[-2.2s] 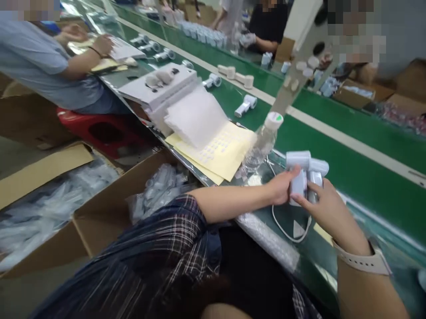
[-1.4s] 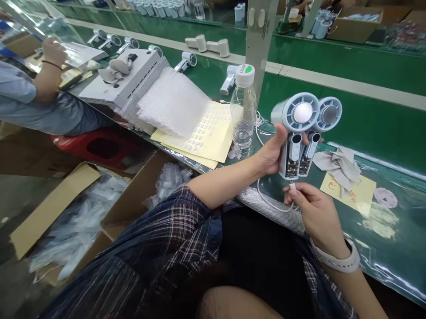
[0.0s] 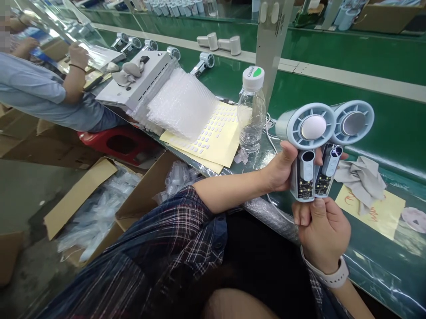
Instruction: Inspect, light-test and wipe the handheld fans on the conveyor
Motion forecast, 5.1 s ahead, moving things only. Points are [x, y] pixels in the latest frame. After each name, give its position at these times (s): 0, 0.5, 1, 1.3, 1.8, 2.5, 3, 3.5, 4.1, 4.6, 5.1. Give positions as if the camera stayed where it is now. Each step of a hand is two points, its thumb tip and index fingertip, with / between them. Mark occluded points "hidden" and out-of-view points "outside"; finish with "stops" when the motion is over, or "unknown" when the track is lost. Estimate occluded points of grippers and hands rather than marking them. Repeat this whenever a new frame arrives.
light blue handheld fan: [307, 144] [312, 139] [350, 180] [300, 185] [311, 194] [305, 186] [299, 188] [286, 196] [294, 190] [278, 179] [290, 207]
light blue handheld fan: [341, 141] [325, 158] [294, 184] hidden hidden hidden [302, 196] stops
white charging cable: [274, 206] [286, 214] [274, 151] stops
bubble wrap bag: hidden hidden hidden hidden hidden hidden [186, 104] [187, 109] [237, 163] [226, 163] [242, 154]
left hand: [285, 116]/[314, 157] [296, 119]/[323, 142] [312, 195]/[312, 189] [278, 194]/[284, 195] [218, 138]/[221, 137] [292, 198]/[291, 185] [174, 129]/[181, 122] [189, 121]/[177, 124] [266, 181]/[271, 181] [257, 162]/[260, 150] [278, 197]/[312, 178]
right hand: [315, 195]/[309, 214] [323, 200]/[319, 216] [323, 194]/[330, 190] [259, 218]/[267, 201] [287, 259]/[280, 212] [269, 227]/[283, 206] [281, 223]/[277, 204] [275, 223]/[274, 211] [292, 217]/[298, 200] [276, 200]/[280, 186] [284, 228]/[273, 210]

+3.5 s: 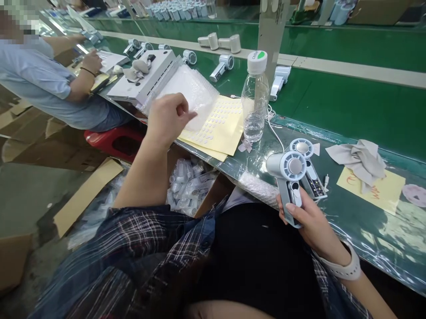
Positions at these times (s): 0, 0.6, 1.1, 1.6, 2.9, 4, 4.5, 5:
light blue handheld fan: [290, 180] [296, 176] [279, 167] [291, 190] hidden hidden hidden hidden
light blue handheld fan: [308, 165] [308, 165] [308, 165] [308, 165] [377, 134] [343, 107] [343, 114] [346, 116]
light blue handheld fan: [280, 81] [280, 81] [280, 81] [280, 81] [338, 73] [314, 109] [310, 113] [314, 116]
white charging cable: [277, 137] [277, 137] [277, 137] [277, 137] [277, 137] [276, 182] [286, 185] [282, 185]
bubble wrap bag: [193, 99] [241, 152] [231, 151] [248, 133] hidden hidden hidden hidden
left hand: [195, 111]/[185, 114] [270, 167]/[274, 167] [261, 148]/[264, 136] [284, 167]/[315, 147] [338, 97]/[329, 90] [302, 116]/[325, 136] [297, 109]/[321, 139] [304, 116]/[326, 143]
right hand: [281, 200]/[279, 192] [297, 195]/[302, 182] [281, 182]/[284, 171] [290, 194]/[279, 187] [377, 138]/[360, 154] [309, 171]/[305, 178] [306, 175]/[303, 184] [305, 178]/[304, 188]

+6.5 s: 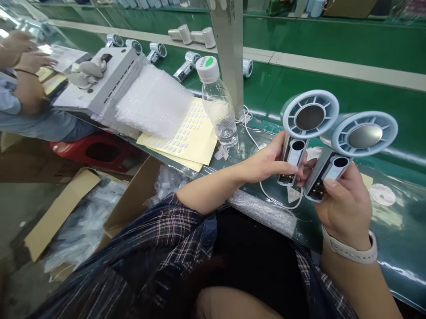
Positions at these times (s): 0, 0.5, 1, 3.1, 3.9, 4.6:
light blue handheld fan: [349, 151] [350, 150] [344, 155] [356, 162] [362, 164] [353, 171]
light blue handheld fan: [304, 129] [301, 129] [301, 130] [317, 145] [312, 147] [313, 156]
left hand: [309, 173]/[300, 145] [308, 165]/[295, 143] [308, 157]/[295, 143] [303, 184]/[301, 149] [303, 166]/[309, 145] [307, 176]/[305, 157]
right hand: [321, 175]/[324, 160] [323, 175]/[324, 162] [323, 172]/[327, 163] [360, 171]/[344, 170] [374, 175]/[358, 158] [349, 174]/[343, 166]

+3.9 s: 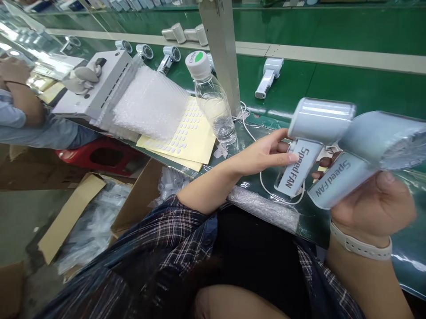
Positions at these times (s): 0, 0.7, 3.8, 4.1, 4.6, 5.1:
light blue handheld fan: [365, 155] [355, 162] [303, 206] outside hidden hidden
light blue handheld fan: [311, 140] [313, 149] [281, 244] [389, 186] [404, 188] [421, 189]
bubble wrap bag: hidden hidden hidden hidden [156, 104] [231, 140]
left hand: [303, 160]/[308, 139] [307, 170]/[305, 150] [310, 245]/[305, 166] [183, 115]/[185, 106] [155, 125]/[154, 128] [262, 146]/[251, 153]
right hand: [378, 165]/[361, 149] [351, 166]/[345, 158] [303, 234]/[330, 152] [383, 196]/outside unknown

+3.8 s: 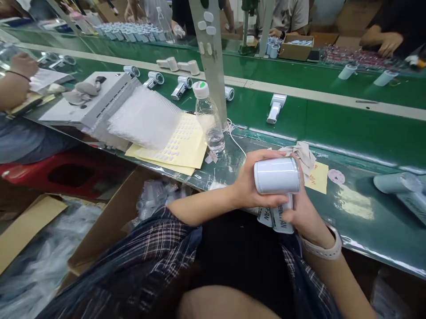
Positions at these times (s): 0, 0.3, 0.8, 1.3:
light blue handheld fan: [280, 188] [361, 178] hidden hidden
light blue handheld fan: [266, 211] [339, 178] [348, 178] [358, 178]
bubble wrap bag: hidden hidden [152, 118] [222, 145]
left hand: [285, 210]/[275, 152] [186, 123]/[187, 118] [149, 136]/[147, 138] [247, 149]/[239, 155]
right hand: [279, 202]/[294, 150] [336, 185]/[369, 166] unknown

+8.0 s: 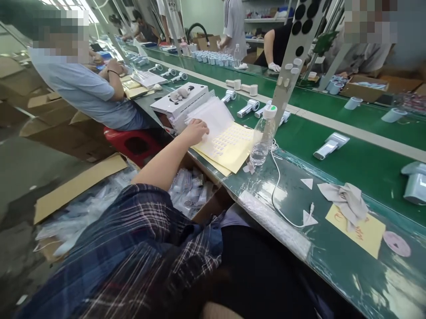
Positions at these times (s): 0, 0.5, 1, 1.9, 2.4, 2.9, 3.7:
bubble wrap bag: hidden hidden hidden [208, 118] [207, 115] [206, 114] [288, 176]
light blue handheld fan: hidden hidden hidden hidden outside outside [360, 230]
left hand: [202, 136]/[208, 135] [214, 122]/[212, 122] unknown

